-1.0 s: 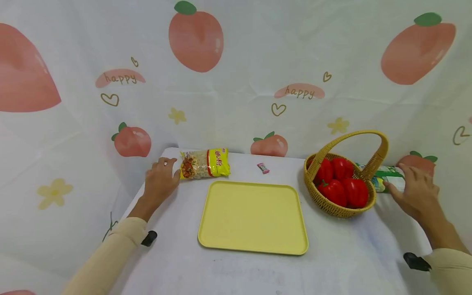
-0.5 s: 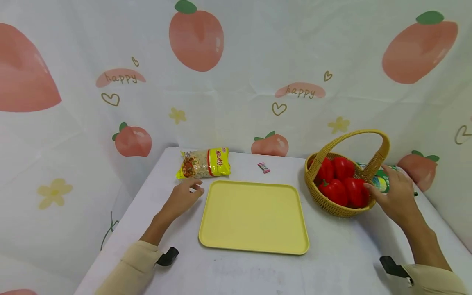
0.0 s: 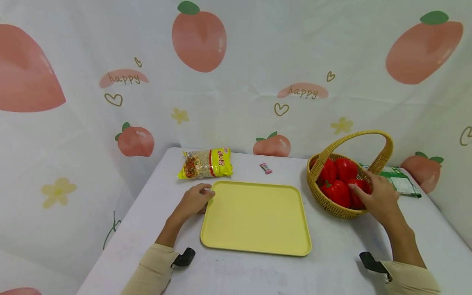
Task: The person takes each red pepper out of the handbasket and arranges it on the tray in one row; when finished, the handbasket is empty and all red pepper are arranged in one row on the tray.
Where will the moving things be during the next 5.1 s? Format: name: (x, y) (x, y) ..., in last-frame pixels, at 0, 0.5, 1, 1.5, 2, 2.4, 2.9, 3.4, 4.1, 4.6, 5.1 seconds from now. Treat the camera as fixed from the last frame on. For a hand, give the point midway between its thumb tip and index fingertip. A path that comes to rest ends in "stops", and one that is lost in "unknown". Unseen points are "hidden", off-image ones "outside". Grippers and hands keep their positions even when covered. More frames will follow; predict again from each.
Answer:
red bell pepper: (357, 192) (358, 192) (358, 193) (360, 193) (364, 186) (362, 181) (349, 179) (315, 182) (271, 188) (246, 190) (227, 190)
right hand: (358, 178) (354, 183) (355, 185) (361, 186) (368, 181) (368, 176) (357, 175) (320, 182) (273, 188) (247, 190) (228, 189)

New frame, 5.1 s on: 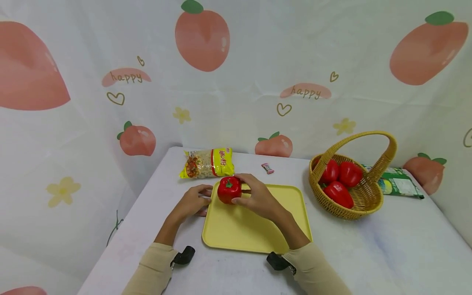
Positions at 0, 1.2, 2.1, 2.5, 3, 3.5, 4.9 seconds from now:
right hand: (230, 189) (221, 190) (240, 188) (270, 181) (306, 174) (330, 176) (333, 189)

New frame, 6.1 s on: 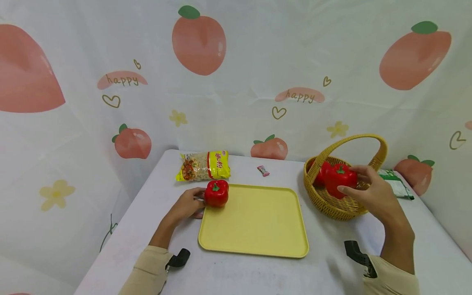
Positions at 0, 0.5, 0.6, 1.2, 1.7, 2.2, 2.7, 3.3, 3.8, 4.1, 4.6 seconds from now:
red bell pepper: (340, 181) (334, 176) (330, 176) (309, 177) (287, 182) (270, 187) (257, 190) (248, 193) (244, 195) (242, 194) (240, 195)
right hand: (345, 179) (341, 174) (337, 173) (313, 176) (291, 181) (272, 187) (259, 190) (250, 194) (245, 195) (243, 194) (241, 195)

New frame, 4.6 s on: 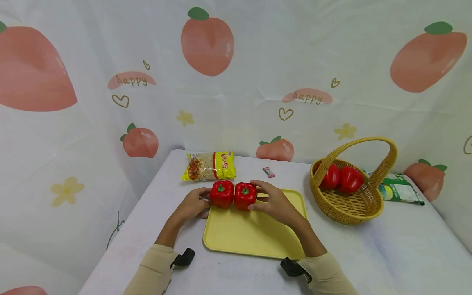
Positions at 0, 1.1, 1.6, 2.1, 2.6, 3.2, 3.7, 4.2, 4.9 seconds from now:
right hand: (246, 195) (254, 191) (291, 190) (331, 186) (350, 173) (350, 166) (345, 168) (343, 172) (342, 176)

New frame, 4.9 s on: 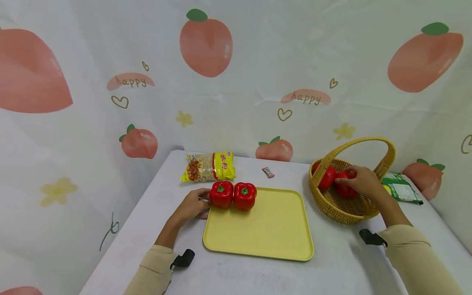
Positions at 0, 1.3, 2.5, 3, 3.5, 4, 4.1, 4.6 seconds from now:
red bell pepper: (346, 184) (353, 184) (320, 194) (298, 197) (284, 197) (275, 197) (274, 197) (270, 199)
right hand: (341, 176) (358, 182) (325, 195) (302, 199) (287, 199) (278, 198) (277, 199) (273, 201)

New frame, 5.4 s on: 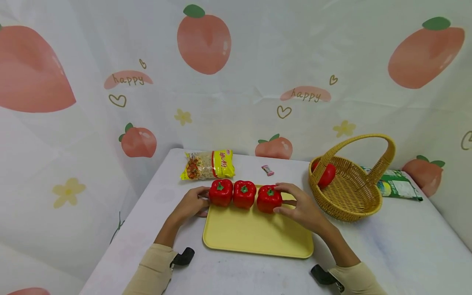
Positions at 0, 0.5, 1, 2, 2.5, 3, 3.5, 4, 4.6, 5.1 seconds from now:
right hand: (273, 201) (273, 199) (272, 199) (283, 196) (325, 185) (345, 162) (338, 156) (330, 163) (325, 169) (325, 170)

